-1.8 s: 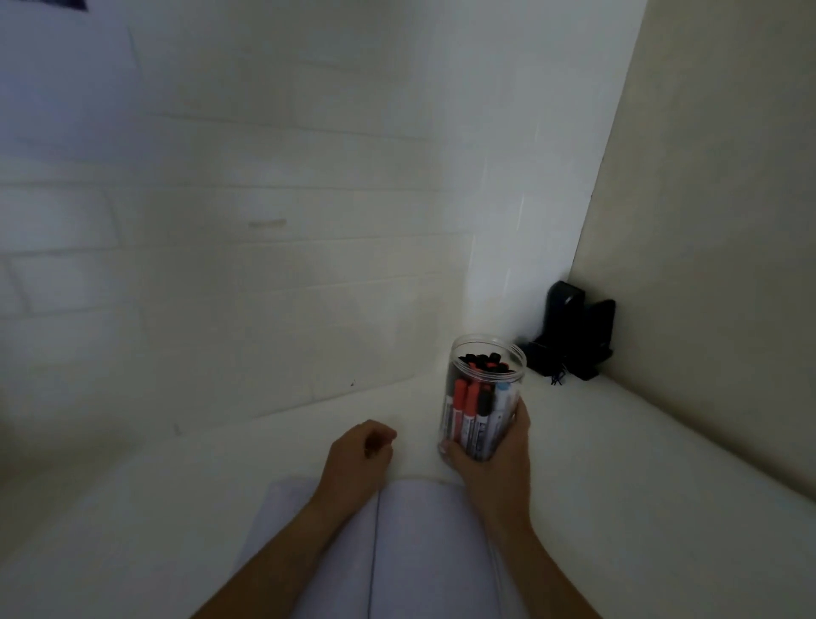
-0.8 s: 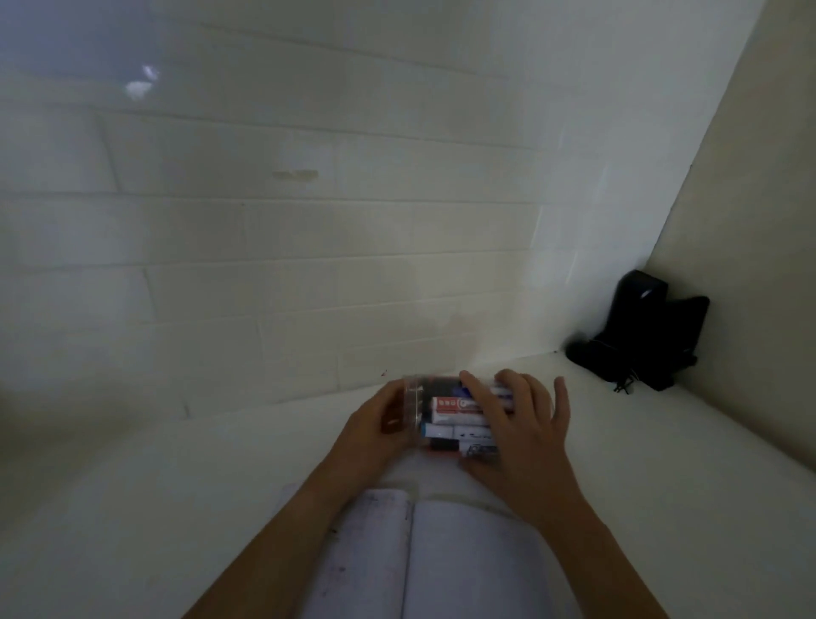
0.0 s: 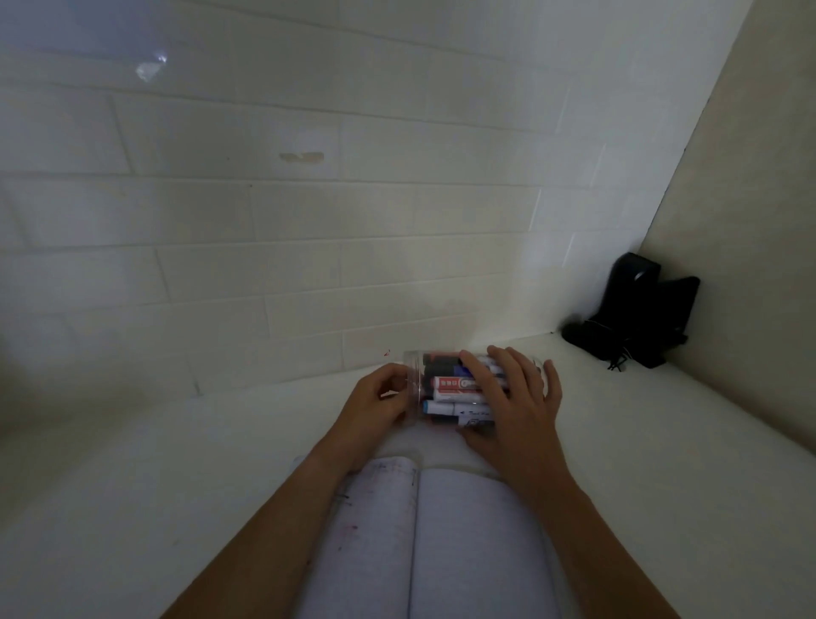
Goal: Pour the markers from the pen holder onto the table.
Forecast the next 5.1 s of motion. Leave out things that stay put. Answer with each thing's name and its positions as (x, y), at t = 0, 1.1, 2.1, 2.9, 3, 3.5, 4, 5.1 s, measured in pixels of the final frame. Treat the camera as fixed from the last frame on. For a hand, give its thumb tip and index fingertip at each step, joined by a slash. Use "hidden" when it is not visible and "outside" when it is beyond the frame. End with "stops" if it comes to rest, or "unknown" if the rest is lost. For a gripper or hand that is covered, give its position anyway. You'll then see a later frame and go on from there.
clear plastic pen holder jar: (472, 389) (507, 385) (495, 377) (524, 351) (531, 350) (501, 361) (568, 356) (615, 329)
bunch of red and black markers: (459, 389) (468, 385) (445, 377) (431, 373) (431, 374) (417, 379) (416, 375) (435, 378)
left hand: (418, 389)/(424, 384) (368, 388)/(359, 356) (363, 376)/(377, 361) (412, 403)/(412, 360) (412, 406)/(410, 364) (423, 391)/(416, 354) (391, 385)/(389, 363) (432, 406)/(419, 364)
right hand: (459, 421)/(472, 354) (490, 417)/(507, 346) (500, 408)/(484, 341) (541, 387)/(507, 326) (547, 387)/(513, 325) (531, 387)/(485, 329) (581, 385)/(557, 318) (619, 359)/(598, 287)

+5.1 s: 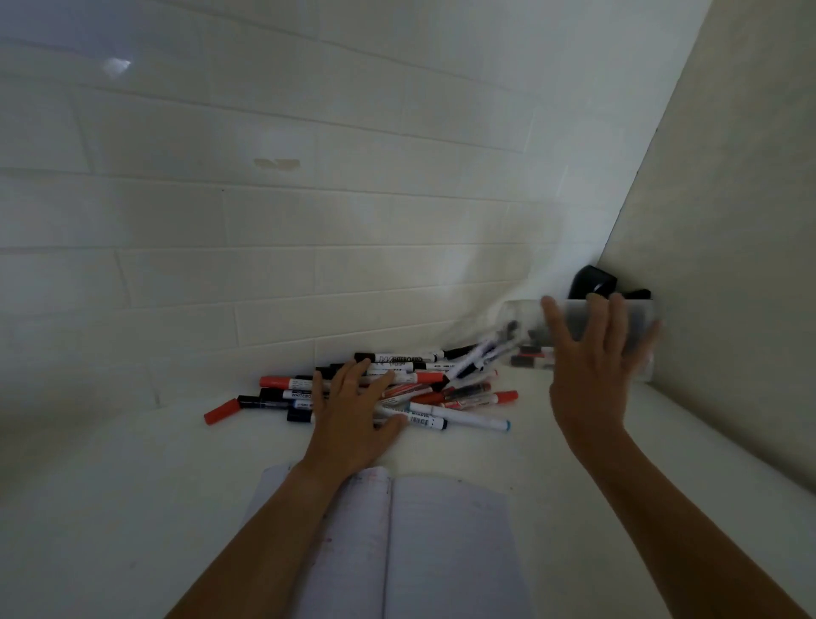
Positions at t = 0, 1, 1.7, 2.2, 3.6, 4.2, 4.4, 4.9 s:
clear plastic pen holder jar: (578, 338) (419, 312) (403, 335) (429, 327) (455, 325) (559, 348) (575, 363) (572, 368)
bunch of red and black markers: (408, 385) (379, 395) (366, 397) (370, 398) (379, 397) (394, 399) stops
left hand: (405, 414)/(393, 372) (400, 393)/(377, 337) (401, 398)/(402, 354) (392, 391)/(389, 376) (378, 404)/(378, 359) (380, 401)/(387, 363) (380, 403)/(388, 362) (386, 396)/(389, 355)
right hand: (581, 366)/(563, 298) (441, 324)/(388, 289) (435, 335)/(381, 311) (457, 331)/(409, 298) (490, 340)/(440, 292) (524, 368)/(600, 336) (534, 372)/(618, 358) (536, 414)/(598, 412)

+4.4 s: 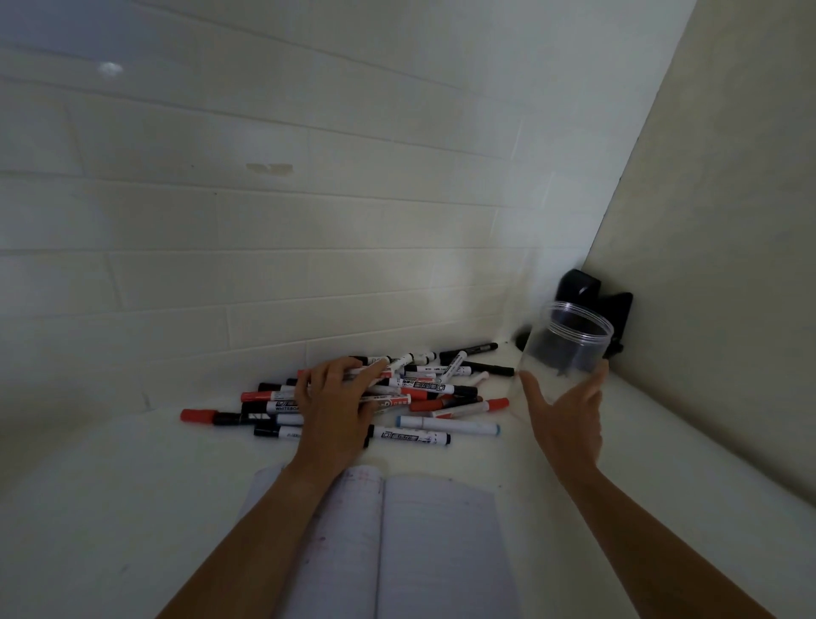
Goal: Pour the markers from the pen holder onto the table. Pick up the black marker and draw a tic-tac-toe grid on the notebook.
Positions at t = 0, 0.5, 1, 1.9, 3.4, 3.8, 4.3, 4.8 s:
black marker with white barrel: (408, 437) (408, 437) (408, 437) (404, 454) (398, 466) (394, 467) (391, 471) (423, 424)
black marker cap: hidden hidden hidden (368, 448) (385, 464) (385, 466) (380, 466) (358, 463)
left hand: (371, 405)/(379, 363) (377, 397)/(380, 356) (394, 409)/(408, 407) (345, 453)/(358, 435) (379, 464)/(386, 458) (377, 465)/(380, 463) (371, 460)/(374, 467) (390, 500)/(365, 470)
right hand: (521, 373)/(601, 359) (524, 414)/(583, 411) (418, 464)/(427, 447) (437, 461)/(436, 457) (396, 471)/(401, 466) (391, 474)/(401, 470) (392, 478)/(397, 466) (438, 469)/(418, 437)

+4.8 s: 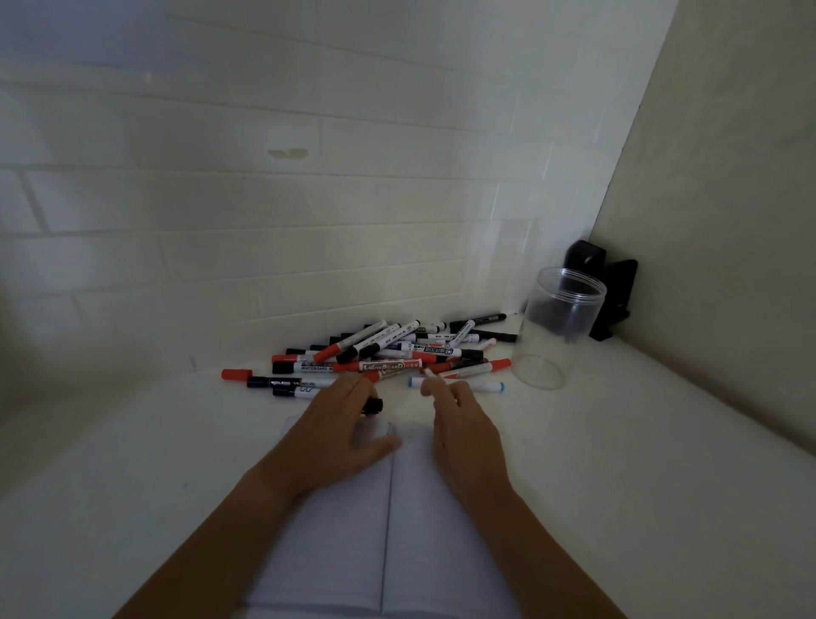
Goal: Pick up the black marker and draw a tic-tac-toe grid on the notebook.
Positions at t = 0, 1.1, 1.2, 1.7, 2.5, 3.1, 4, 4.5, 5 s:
black marker with white barrel: (431, 378) (417, 430) (427, 423) (454, 391) (460, 403) (455, 396) (449, 404) stops
black marker cap: (372, 406) (397, 386) (394, 390) (388, 395) hidden hidden hidden hidden hidden
left hand: (400, 435)/(379, 412) (415, 436)/(396, 398) (424, 438)/(396, 404) (425, 457)/(393, 404) (416, 456)/(398, 397) (401, 471)/(414, 432) stops
right hand: (444, 415)/(425, 387) (415, 418)/(416, 405) (430, 415)/(420, 395) (438, 384)/(419, 394) (441, 402)/(436, 406) (432, 391)/(432, 392) (427, 401)/(429, 414) stops

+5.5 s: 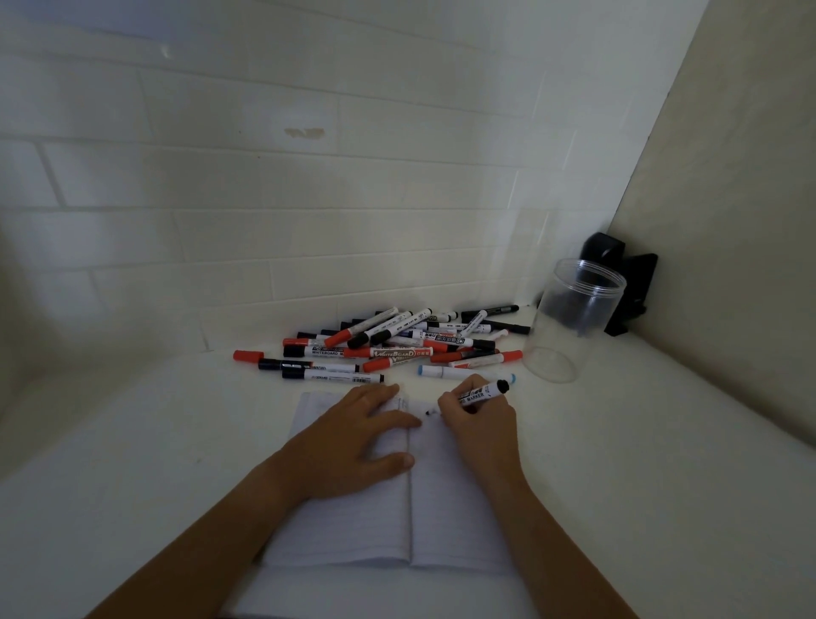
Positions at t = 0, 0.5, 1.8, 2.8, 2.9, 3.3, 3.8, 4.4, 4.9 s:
black marker with white barrel: (471, 397) (471, 396) (402, 416) (435, 411) (435, 409) (486, 451) outside outside outside
black marker cap: hidden (376, 412) (378, 412) (420, 403) (419, 398) (460, 415) (801, 594) hidden hidden
left hand: (408, 456)/(422, 415) (376, 413)/(395, 405) (396, 417)/(401, 406) (385, 421)/(395, 418) (384, 421)/(393, 418) (392, 418)/(402, 412) outside outside outside
right hand: (449, 400)/(455, 408) (449, 390)/(447, 396) (408, 401)/(407, 415) (422, 407)/(428, 401) (432, 410)/(430, 400) (479, 437)/(481, 430) outside outside outside

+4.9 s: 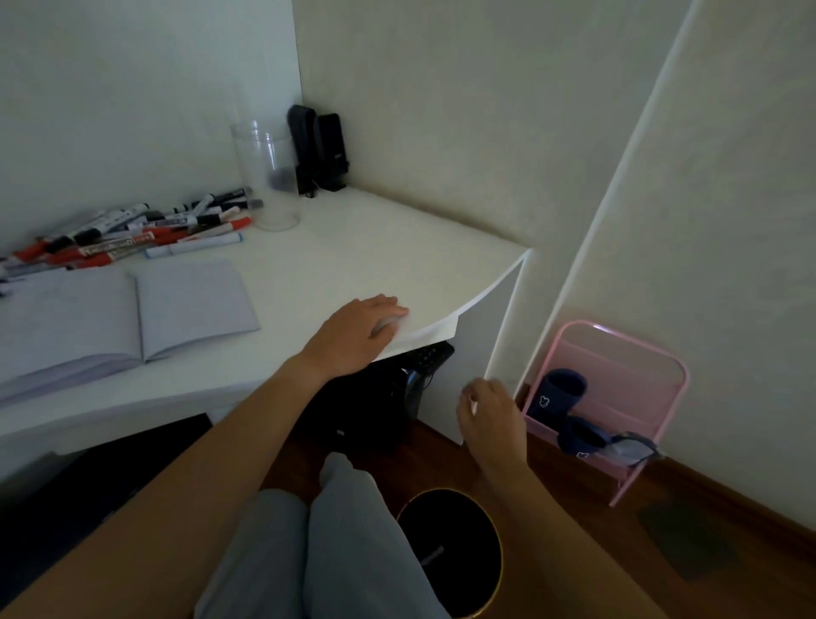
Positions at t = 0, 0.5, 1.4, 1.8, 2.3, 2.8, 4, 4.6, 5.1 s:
black marker with white barrel: (30, 279) (30, 279) (76, 275) (124, 261) (133, 268) (129, 274) (165, 240) (153, 239) (186, 238)
black marker cap: outside outside hidden hidden (121, 273) (123, 276) (104, 292) hidden hidden
left hand: (393, 325)/(406, 309) (233, 278)/(252, 265) (39, 298)/(60, 274) (108, 265)/(120, 253) (110, 265)/(123, 270) (107, 270)/(124, 277) (116, 286)/(110, 280) (150, 292)/(127, 254) (139, 280)/(126, 257)
right hand: (463, 395)/(463, 397) (285, 263)/(285, 262) (130, 284)/(142, 280) (150, 264)/(144, 261) (133, 271)/(136, 270) (123, 271)/(146, 277) (181, 266)/(147, 242) (165, 227)/(158, 210) (164, 228)/(147, 236)

